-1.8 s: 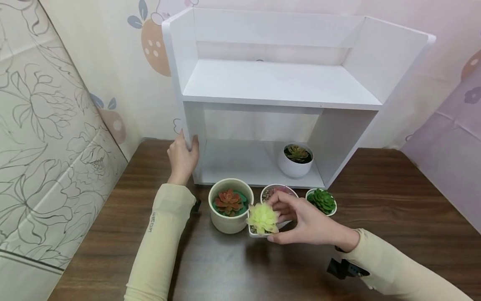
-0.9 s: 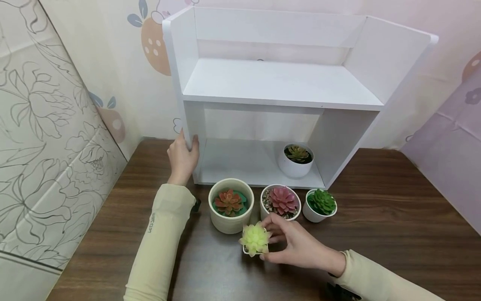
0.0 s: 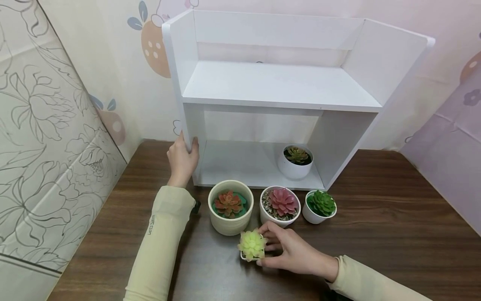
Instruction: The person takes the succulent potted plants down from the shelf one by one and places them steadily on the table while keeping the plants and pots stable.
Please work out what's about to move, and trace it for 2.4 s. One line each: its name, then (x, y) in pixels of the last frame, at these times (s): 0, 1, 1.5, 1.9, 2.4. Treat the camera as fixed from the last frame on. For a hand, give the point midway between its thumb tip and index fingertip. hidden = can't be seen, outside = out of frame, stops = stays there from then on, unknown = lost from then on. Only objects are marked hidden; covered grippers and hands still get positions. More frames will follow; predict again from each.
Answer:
right hand: (264, 251) (265, 245) (288, 240) (305, 186) (310, 166)

